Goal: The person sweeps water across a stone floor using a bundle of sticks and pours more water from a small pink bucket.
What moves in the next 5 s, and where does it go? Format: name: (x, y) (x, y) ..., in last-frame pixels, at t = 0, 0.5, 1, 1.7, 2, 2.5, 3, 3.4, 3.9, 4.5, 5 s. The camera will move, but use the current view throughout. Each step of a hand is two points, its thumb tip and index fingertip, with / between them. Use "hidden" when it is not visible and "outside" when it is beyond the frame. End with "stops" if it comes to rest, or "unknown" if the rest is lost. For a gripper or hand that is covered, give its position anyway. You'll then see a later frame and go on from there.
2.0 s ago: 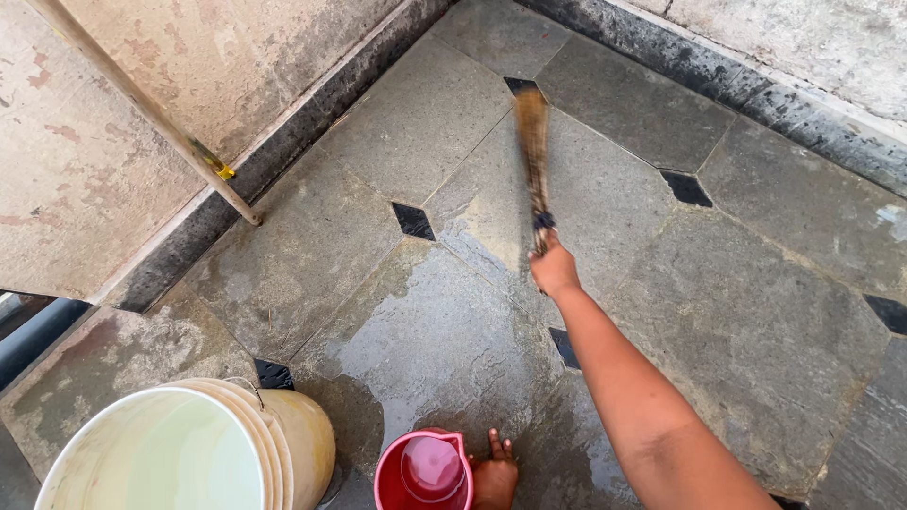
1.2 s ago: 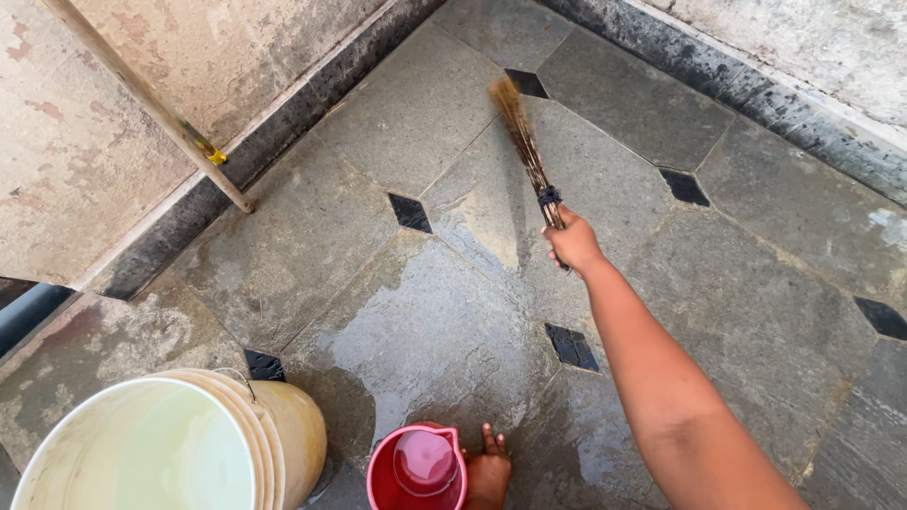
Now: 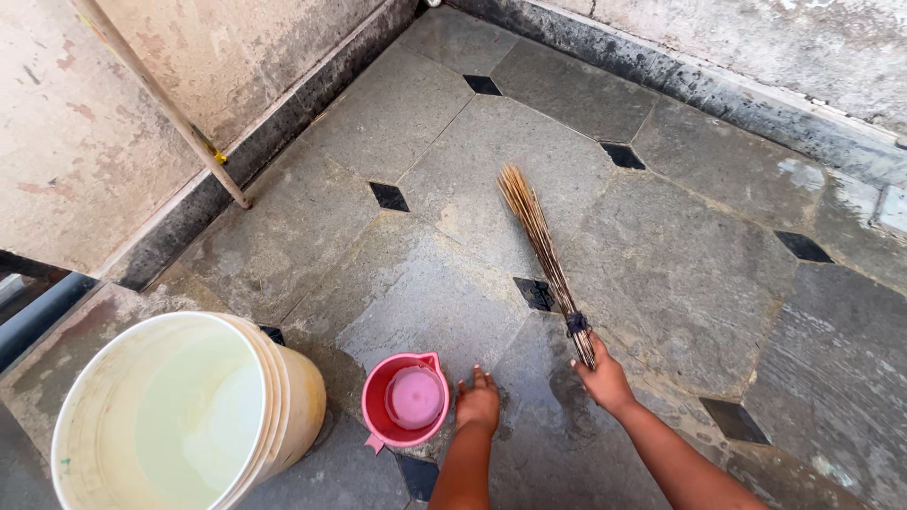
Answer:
stick bundle broom: (548, 265) (560, 295) (564, 298) (552, 299) (464, 337) (515, 300) (552, 289) (534, 291) (630, 313) (650, 298) (545, 266)
left hand: (486, 398)/(485, 372) (491, 391)/(491, 389) (453, 419)/(436, 372) (444, 452)/(421, 390) (446, 460)/(422, 390) stops
right hand: (573, 362)/(591, 330) (585, 389)/(597, 369) (584, 386)/(593, 357) (584, 377)/(594, 357) (540, 409)/(542, 377) (559, 387)/(567, 359) (567, 370)/(581, 343) (575, 369)/(583, 353) (602, 379)/(630, 360) (611, 350)/(624, 340) (564, 340)/(569, 333)

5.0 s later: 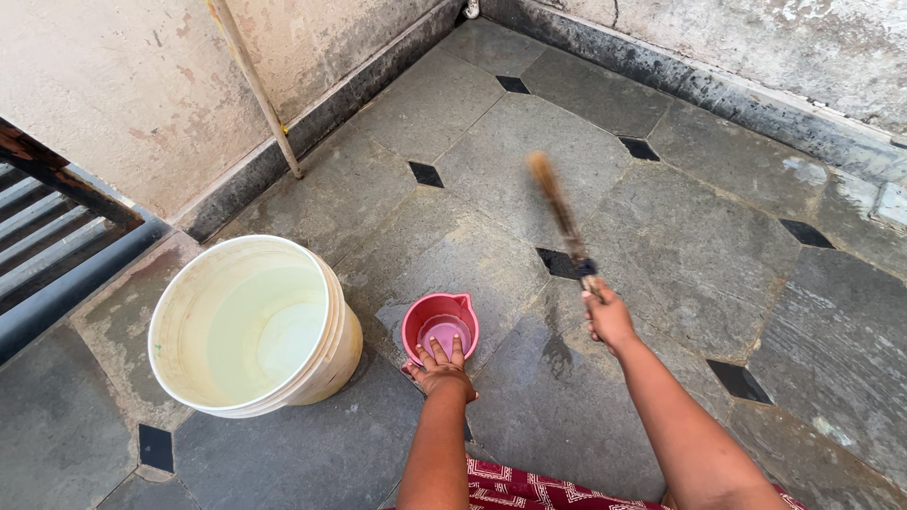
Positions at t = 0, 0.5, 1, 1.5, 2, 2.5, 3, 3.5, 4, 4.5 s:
stick bundle broom: (567, 231) (584, 256) (558, 257) (558, 251) (544, 239) (515, 264) (523, 239) (527, 154) (498, 180) (463, 169)
left hand: (478, 396)/(455, 336) (477, 396)/(455, 335) (476, 393)/(454, 335) (470, 392)/(447, 345) (427, 407)/(405, 359) (421, 409)/(399, 359) (409, 390)/(391, 345) (365, 292)/(342, 247) (363, 285)/(344, 245) (358, 282)/(340, 246)
right hand: (583, 296)/(588, 293) (582, 326)/(603, 302) (578, 327)/(594, 300) (578, 314)/(590, 286) (570, 266)/(569, 258) (548, 292)/(556, 297) (561, 255)/(569, 250) (587, 188)/(591, 169) (569, 218)/(568, 193) (519, 209)/(520, 192)

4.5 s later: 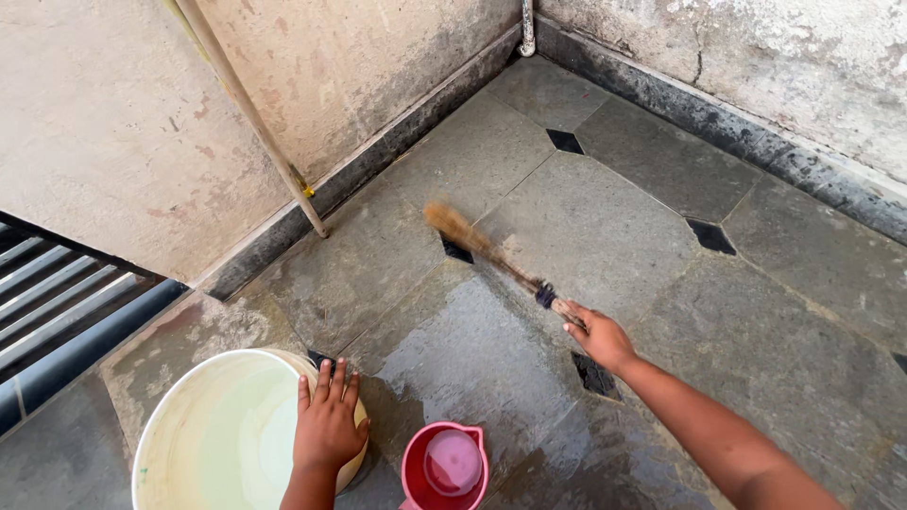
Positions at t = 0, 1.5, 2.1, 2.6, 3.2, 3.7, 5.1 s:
stick bundle broom: (507, 265) (602, 224) (586, 208) (525, 193) (487, 197) (524, 181) (532, 203)
right hand: (568, 326)/(573, 300) (569, 275)/(584, 270) (548, 257)/(578, 246) (511, 252)/(531, 236) (487, 266)/(504, 247) (556, 225)/(564, 231) (545, 280)/(558, 262)

